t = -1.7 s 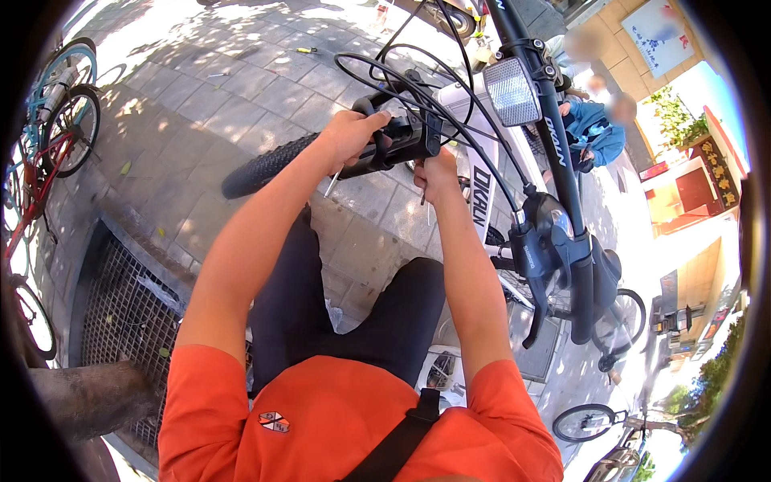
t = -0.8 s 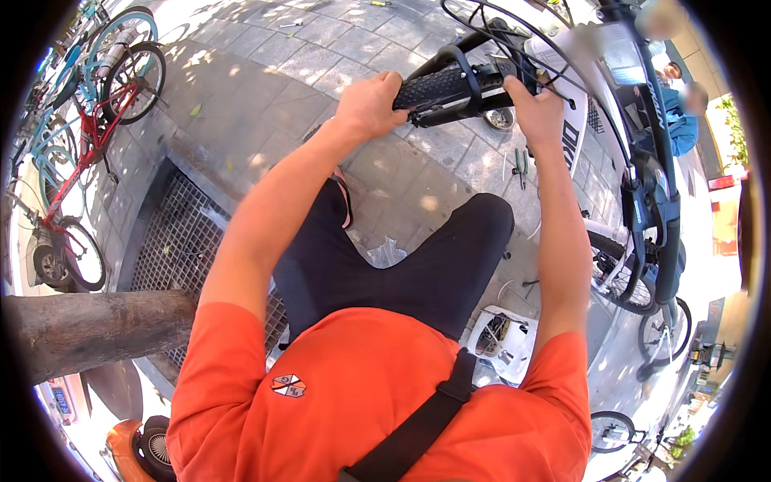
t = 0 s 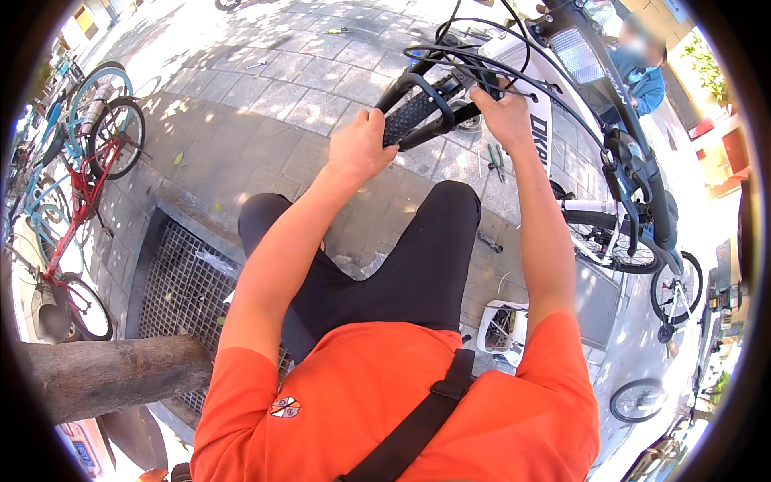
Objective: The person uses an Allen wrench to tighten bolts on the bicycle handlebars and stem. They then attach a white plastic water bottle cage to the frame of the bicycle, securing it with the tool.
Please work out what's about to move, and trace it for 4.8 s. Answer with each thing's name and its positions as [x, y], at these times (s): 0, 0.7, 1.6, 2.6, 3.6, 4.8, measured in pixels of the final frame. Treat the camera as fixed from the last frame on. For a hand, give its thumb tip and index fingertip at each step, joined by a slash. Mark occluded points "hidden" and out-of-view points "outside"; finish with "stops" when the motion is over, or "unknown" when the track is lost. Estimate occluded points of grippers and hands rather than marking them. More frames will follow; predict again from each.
silver Allen wrench: hidden hidden [393, 173] [448, 116] [419, 169] [434, 132]
small dark spanner: hidden hidden hidden [396, 123] hidden [424, 67]
white DKALN mountain bike: [537, 120] [536, 131] [547, 138] [547, 138] [544, 119] [524, 116]
left hand: [392, 147]/[375, 126] [386, 155]/[367, 133] [397, 129]/[413, 146] [382, 132]/[380, 114] [410, 82]/[410, 80] [438, 77]/[439, 94]
right hand: [475, 89]/[480, 85] [475, 124]/[486, 129] [402, 191]/[387, 200] [424, 126]/[419, 123] [422, 185]/[409, 194] [455, 147]/[465, 151]

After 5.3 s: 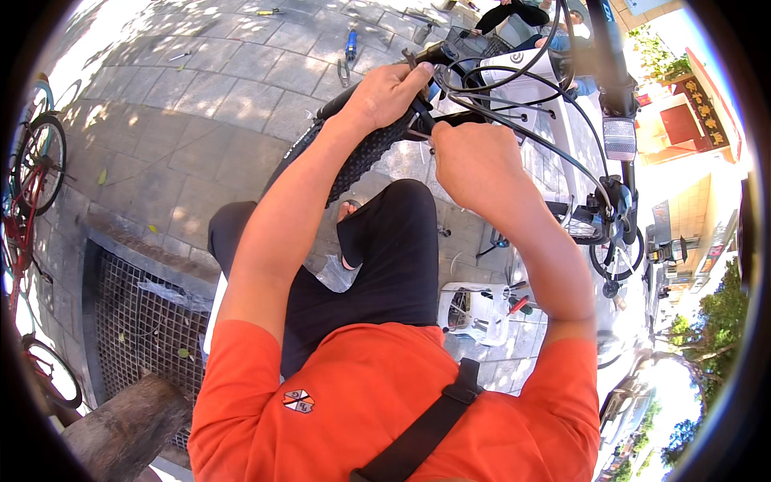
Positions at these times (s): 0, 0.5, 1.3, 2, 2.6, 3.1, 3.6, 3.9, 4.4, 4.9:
silver Allen wrench: [419, 134] [421, 133] [396, 138] [420, 139] [419, 114] [420, 131] [427, 143] [406, 147] [400, 143] [426, 142]
right hand: [451, 150]/[451, 148] [456, 154]/[461, 152] [398, 156]/[394, 157] [442, 160]/[445, 151] [445, 135]/[447, 134] [454, 154]/[449, 148] [438, 163]/[445, 157] [395, 152]/[393, 149] [398, 151]/[397, 139] [450, 161]/[453, 152]

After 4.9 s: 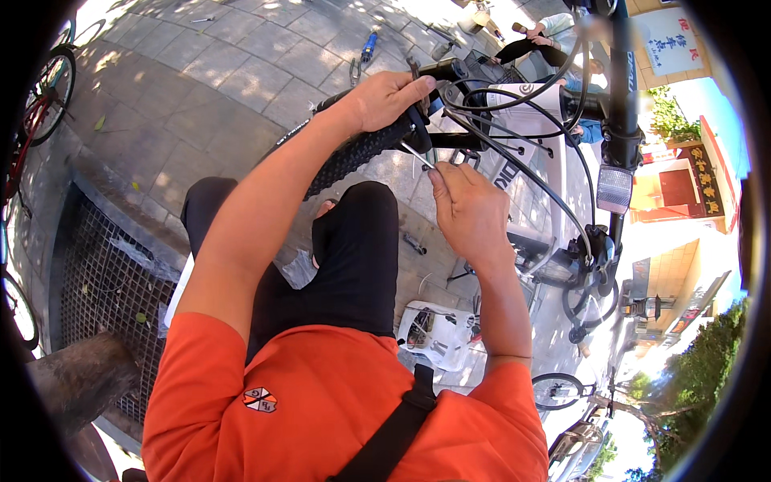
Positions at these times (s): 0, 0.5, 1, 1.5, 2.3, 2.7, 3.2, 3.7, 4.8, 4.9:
silver Allen wrench: [417, 155] [416, 148] [414, 142] [410, 163] [403, 164] [419, 152] [415, 145] [414, 138] [392, 162] [393, 164]
right hand: [436, 179]/[441, 171] [439, 167]/[442, 159] [432, 163]/[445, 169] [408, 179]/[406, 176] [399, 185]/[401, 177] [440, 170]/[445, 163] [440, 163]/[446, 156] [445, 159]/[446, 159] [384, 162]/[380, 155] [388, 166]/[383, 159]

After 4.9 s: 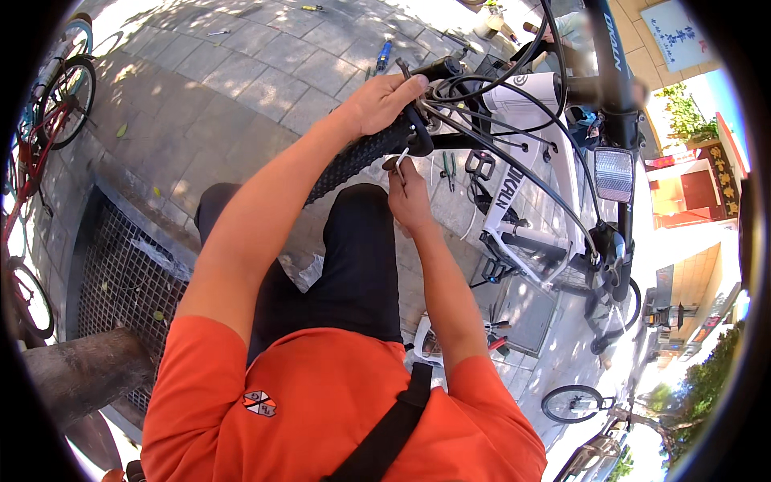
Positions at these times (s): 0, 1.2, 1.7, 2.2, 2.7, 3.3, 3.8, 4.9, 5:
silver Allen wrench: [400, 170] [408, 144] [413, 150] [403, 164] [404, 157] [393, 156] [411, 149] [415, 157] [414, 160]
right hand: [394, 171]/[390, 165] [429, 159]/[447, 171] [432, 167]/[444, 177] [386, 164]/[390, 159] [395, 165]/[394, 152] [407, 177]/[409, 165] [433, 171]/[435, 158] [427, 181]/[434, 176] [417, 179]/[423, 179]

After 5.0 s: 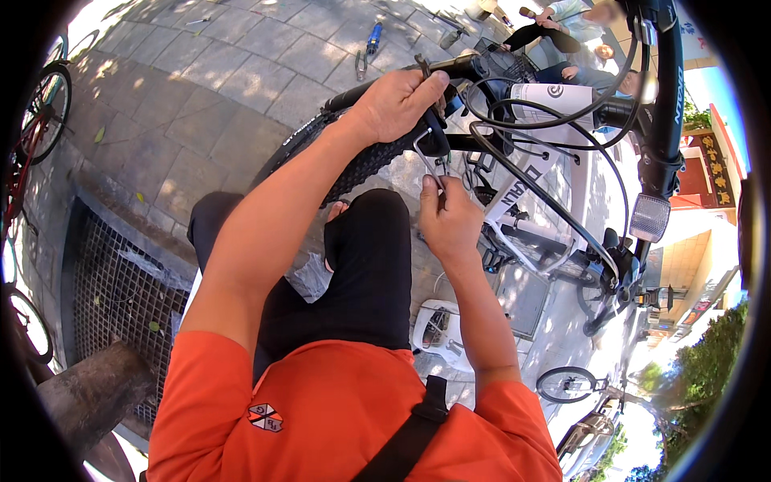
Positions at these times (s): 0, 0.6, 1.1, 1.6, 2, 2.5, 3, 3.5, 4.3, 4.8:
silver Allen wrench: [425, 161] [392, 144] [429, 159] [430, 153] [432, 153] [429, 153] [427, 152] [425, 151] [411, 154] [361, 142]
small dark spanner: [423, 65] [408, 59] [412, 64] [419, 62] [427, 67] [427, 66] [425, 64] [411, 68] hidden hidden
white DKALN mountain bike: [532, 163] [532, 163] [532, 163] [532, 163] [532, 163] [532, 163] [532, 163] [537, 166] [512, 169] [514, 168]
left hand: [446, 79]/[435, 106] [436, 71]/[425, 99] [431, 76]/[425, 101] [442, 78]/[431, 105] [451, 80]/[436, 106] [449, 79]/[435, 105] [452, 82]/[434, 103] [431, 77]/[419, 102] [395, 70]/[396, 88] [406, 74]/[401, 92]
right hand: [429, 183]/[435, 182] [386, 151]/[380, 151] [420, 178]/[420, 177] [452, 179]/[459, 183] [452, 179]/[459, 184] [441, 190]/[441, 186] [442, 184]/[442, 182] [446, 197]/[448, 188] [421, 184]/[428, 186] [377, 154]/[372, 156]

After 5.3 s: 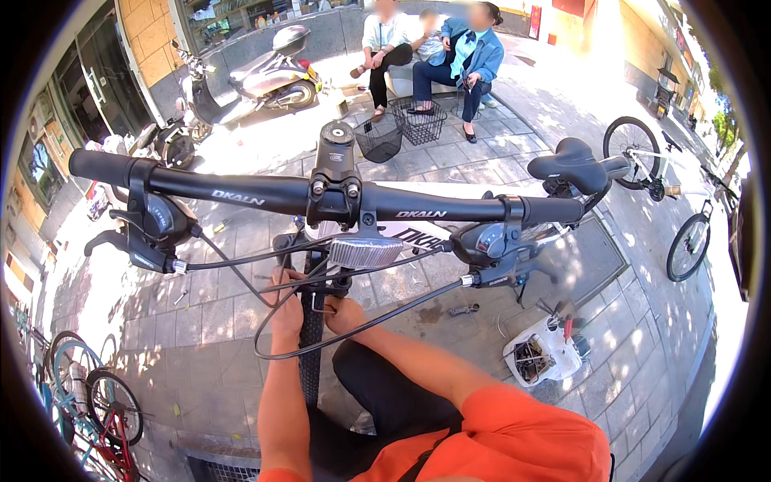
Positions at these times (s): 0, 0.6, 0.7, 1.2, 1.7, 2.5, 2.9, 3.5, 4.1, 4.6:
silver Allen wrench: [319, 308] [325, 323] [313, 332] [324, 307] [323, 305] [326, 306] [332, 310] [349, 299] [347, 301] [332, 313]
small dark spanner: hidden hidden hidden [284, 256] [283, 258] [281, 261] [275, 265] [273, 268] [277, 254] [277, 261]
white DKALN mountain bike: [407, 236] [412, 241] [409, 238] [398, 233] [382, 238] stops
left hand: [284, 271]/[298, 278] [288, 266]/[302, 271] [286, 262]/[302, 263] [297, 256]/[315, 265] [295, 257]/[313, 267] [291, 261]/[313, 270] [288, 262]/[313, 273] [285, 264]/[310, 276] [293, 256]/[312, 269] [290, 262]/[311, 267]
right hand: [326, 307]/[327, 307] [342, 329]/[339, 319] [339, 338]/[335, 326] [356, 311]/[351, 306] [361, 310]/[349, 305] [355, 311]/[356, 305] [353, 314]/[356, 308] [349, 305]/[353, 304] [355, 304]/[357, 307] [353, 318]/[356, 309]

